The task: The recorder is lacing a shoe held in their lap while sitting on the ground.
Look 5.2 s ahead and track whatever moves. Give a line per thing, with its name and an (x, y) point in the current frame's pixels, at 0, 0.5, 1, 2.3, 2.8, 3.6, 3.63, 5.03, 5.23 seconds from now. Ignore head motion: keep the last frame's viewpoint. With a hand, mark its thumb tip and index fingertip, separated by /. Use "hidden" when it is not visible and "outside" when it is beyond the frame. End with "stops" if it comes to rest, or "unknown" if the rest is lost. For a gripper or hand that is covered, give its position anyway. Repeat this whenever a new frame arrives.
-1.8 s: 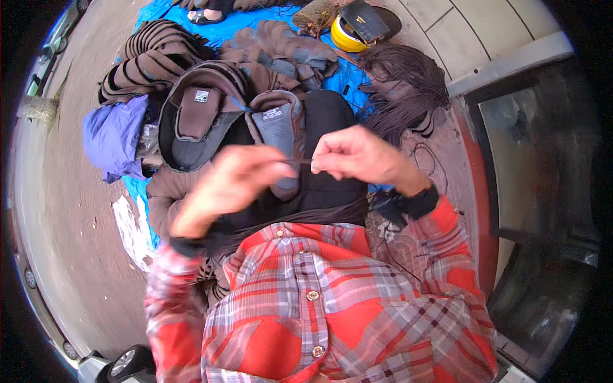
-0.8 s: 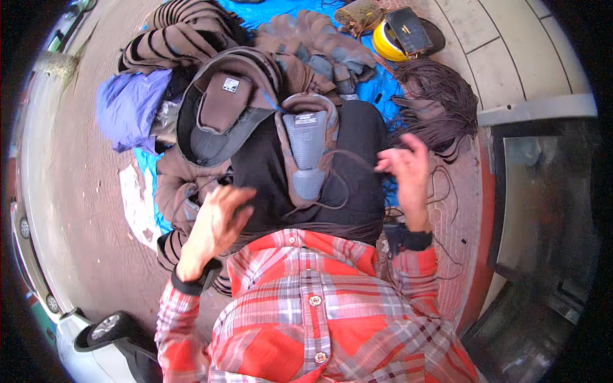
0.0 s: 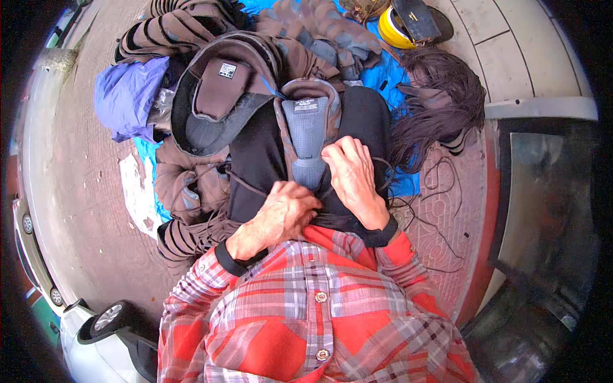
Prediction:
dark brown shoelace: (321, 172) (310, 157) (310, 157) (305, 158) (311, 159) (320, 158) stops
left hand: (310, 211)/(316, 203) (298, 170)/(300, 157) (298, 169)/(301, 157) (77, 228)/(77, 226) (91, 218)/(93, 218) (237, 159)/(248, 151) (269, 158)/(280, 151) (321, 149)/(320, 143) (313, 133)/(309, 125)
right hand: (331, 158)/(330, 154) (322, 163)/(324, 158) (322, 168)/(321, 159) (447, 195)/(445, 196) (504, 238)/(504, 216) (367, 155)/(366, 149) (354, 155)/(353, 149) (332, 156)/(332, 155) (343, 144)/(341, 139)

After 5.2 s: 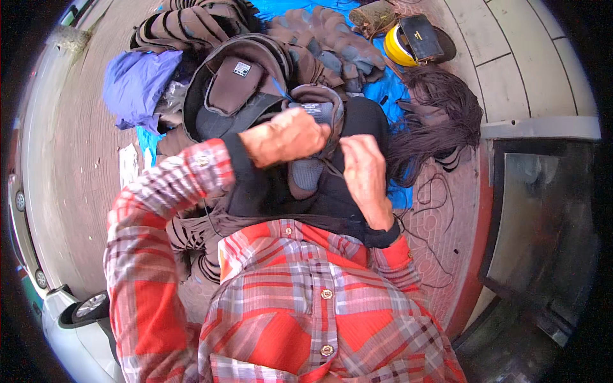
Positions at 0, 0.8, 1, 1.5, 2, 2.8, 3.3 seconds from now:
dark brown shoelace: (324, 158) (297, 159) (299, 160) (304, 159) (297, 156) (316, 144) (315, 145)
left hand: (317, 136)/(314, 128) (287, 159)/(287, 154) (291, 160)/(288, 160) (294, 161)/(290, 163) (292, 159)/(290, 154) (312, 131)/(316, 128) (311, 139)/(312, 133)
right hand: (344, 149)/(342, 143) (305, 140)/(306, 141) (306, 146)/(304, 144) (307, 151)/(308, 151) (306, 149)/(305, 141) (320, 118)/(315, 114) (314, 122)/(312, 119)

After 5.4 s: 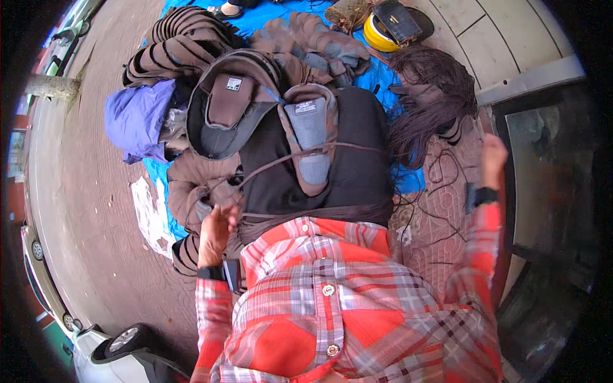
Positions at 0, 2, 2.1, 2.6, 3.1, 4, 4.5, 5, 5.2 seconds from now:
dark brown shoelace: (311, 150) (286, 147) (288, 148) (293, 161) (298, 157) (301, 151) (310, 140) stops
left hand: (217, 203)/(225, 202) (103, 175)/(102, 173) (76, 193)/(75, 193) (245, 140)/(247, 137) (284, 147)/(283, 150) (283, 151)/(271, 143) (271, 169)/(268, 152) (296, 155)/(296, 144) (300, 151)/(299, 144)
right hand: (490, 138)/(487, 133) (339, 163)/(338, 150) (330, 139)/(325, 132) (279, 210)/(279, 204) (312, 143)/(306, 132) (313, 123)/(309, 119) (457, 75)/(458, 71) (340, 120)/(340, 117) (332, 128)/(333, 123)

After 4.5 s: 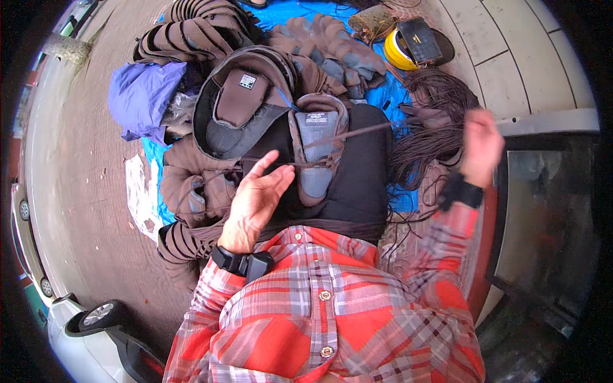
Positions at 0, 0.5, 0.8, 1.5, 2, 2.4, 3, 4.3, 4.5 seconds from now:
dark brown shoelace: (321, 148) (324, 150) (325, 154) (323, 150) (326, 152) (333, 152) (335, 148) (309, 141) (296, 138)
left hand: (278, 172)/(277, 154) (305, 163)/(307, 152) (309, 160)/(310, 152) (292, 156)/(301, 141) (306, 155)/(312, 145) (328, 143)/(331, 135) (325, 143)/(330, 138) (140, 124)/(141, 123) (97, 121)/(106, 112)
right hand: (479, 117)/(481, 114) (357, 138)/(357, 135) (347, 144)/(349, 139) (352, 137)/(356, 137) (367, 141)/(368, 139) (349, 149)/(350, 146) (350, 152)/(353, 137) (346, 155)/(348, 148) (305, 118)/(299, 108)

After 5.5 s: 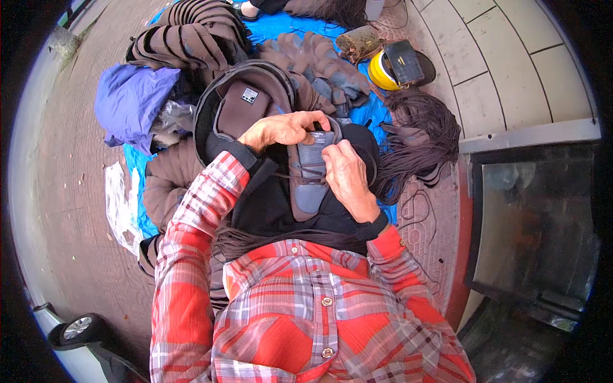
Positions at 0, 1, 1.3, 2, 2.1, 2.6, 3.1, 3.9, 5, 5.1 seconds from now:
dark brown shoelace: (310, 170) (338, 155) (336, 156) (304, 152) (309, 157) (301, 161) (309, 172) (279, 168) (293, 175) (296, 175)
left hand: (311, 143)/(328, 129) (288, 153)/(316, 133) (288, 151)/(313, 132) (318, 128)/(320, 120) (311, 126)/(308, 120) (265, 156)/(270, 166) (291, 164)/(293, 155) (212, 184)/(213, 181) (283, 156)/(284, 154) (283, 156)/(283, 155)
right hand: (328, 157)/(328, 155) (298, 151)/(312, 123) (293, 142)/(300, 123) (295, 167)/(294, 159) (263, 207)/(262, 203) (328, 197)/(327, 194) (326, 159)/(325, 153) (302, 157)/(298, 152) (305, 184)/(304, 175) (314, 163)/(311, 152)

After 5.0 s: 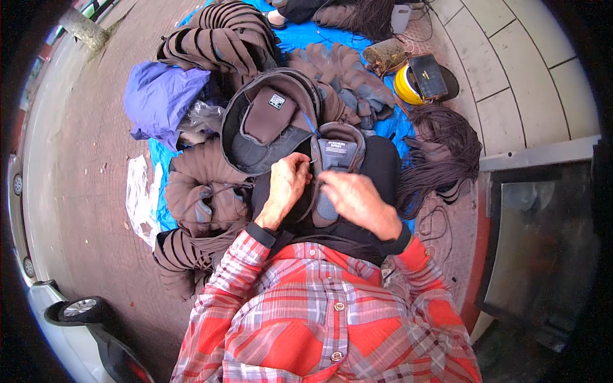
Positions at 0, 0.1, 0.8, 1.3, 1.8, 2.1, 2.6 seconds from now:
dark brown shoelace: (315, 182) (318, 182) (321, 180) (327, 175) (333, 159) (336, 177) hidden
left hand: (307, 163)/(308, 161) (307, 163)/(306, 162) (310, 160)/(306, 158) (307, 166)/(302, 157) (304, 179)/(303, 162) (310, 196)/(311, 189) (240, 186)/(236, 179)
right hand: (326, 191)/(325, 182) (336, 172)/(333, 161) (326, 159)/(320, 151) (340, 144)/(339, 141) (443, 104)/(439, 102) (431, 135)/(431, 127) (289, 166)/(281, 164)

